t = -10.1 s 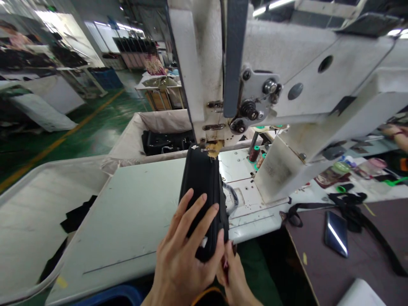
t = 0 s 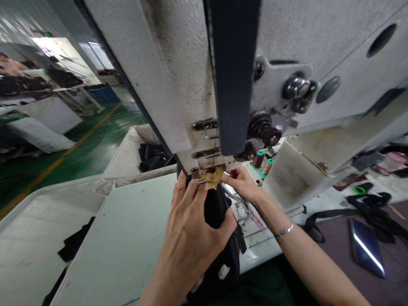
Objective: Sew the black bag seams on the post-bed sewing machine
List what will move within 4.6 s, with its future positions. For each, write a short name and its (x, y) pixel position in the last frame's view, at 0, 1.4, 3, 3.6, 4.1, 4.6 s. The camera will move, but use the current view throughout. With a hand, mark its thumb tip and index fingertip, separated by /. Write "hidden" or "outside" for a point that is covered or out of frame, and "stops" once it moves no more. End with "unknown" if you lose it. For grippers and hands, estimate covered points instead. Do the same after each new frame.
black bag: (215, 229) (217, 223) (217, 210) (214, 196) (210, 193) (205, 199)
left hand: (224, 205)/(218, 182) (224, 205)/(218, 183) (227, 212)/(207, 182) (221, 196)/(209, 177) (221, 190)/(210, 175) (198, 223)/(216, 208)
right hand: (219, 177)/(217, 167) (228, 180)/(219, 178) unknown

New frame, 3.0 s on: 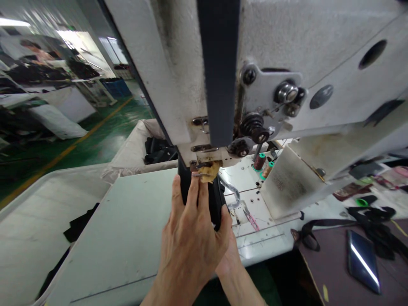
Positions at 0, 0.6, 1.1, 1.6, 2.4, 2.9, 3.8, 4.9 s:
black bag: (212, 204) (210, 191) (208, 189) (201, 193) (201, 199) (199, 202) (181, 187) (136, 198)
left hand: (221, 207)/(204, 177) (217, 192)/(207, 173) (217, 186)/(208, 171) (192, 214)/(210, 202) (185, 205)/(206, 193) (189, 200)/(202, 191) (182, 178)/(190, 172) (187, 208)/(199, 181)

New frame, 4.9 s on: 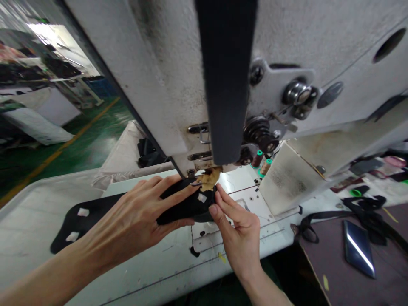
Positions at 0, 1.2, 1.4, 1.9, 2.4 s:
black bag: (131, 211) (127, 214) (131, 213) (123, 214) (151, 243)
left hand: (187, 215)/(198, 186) (178, 214)/(203, 205) (178, 209)/(203, 199) (183, 206)/(203, 195) (185, 217)/(204, 192)
right hand: (211, 209)/(214, 193) (208, 212)/(216, 198) (206, 208)/(215, 194) (208, 197)/(215, 185) (209, 200)/(215, 183)

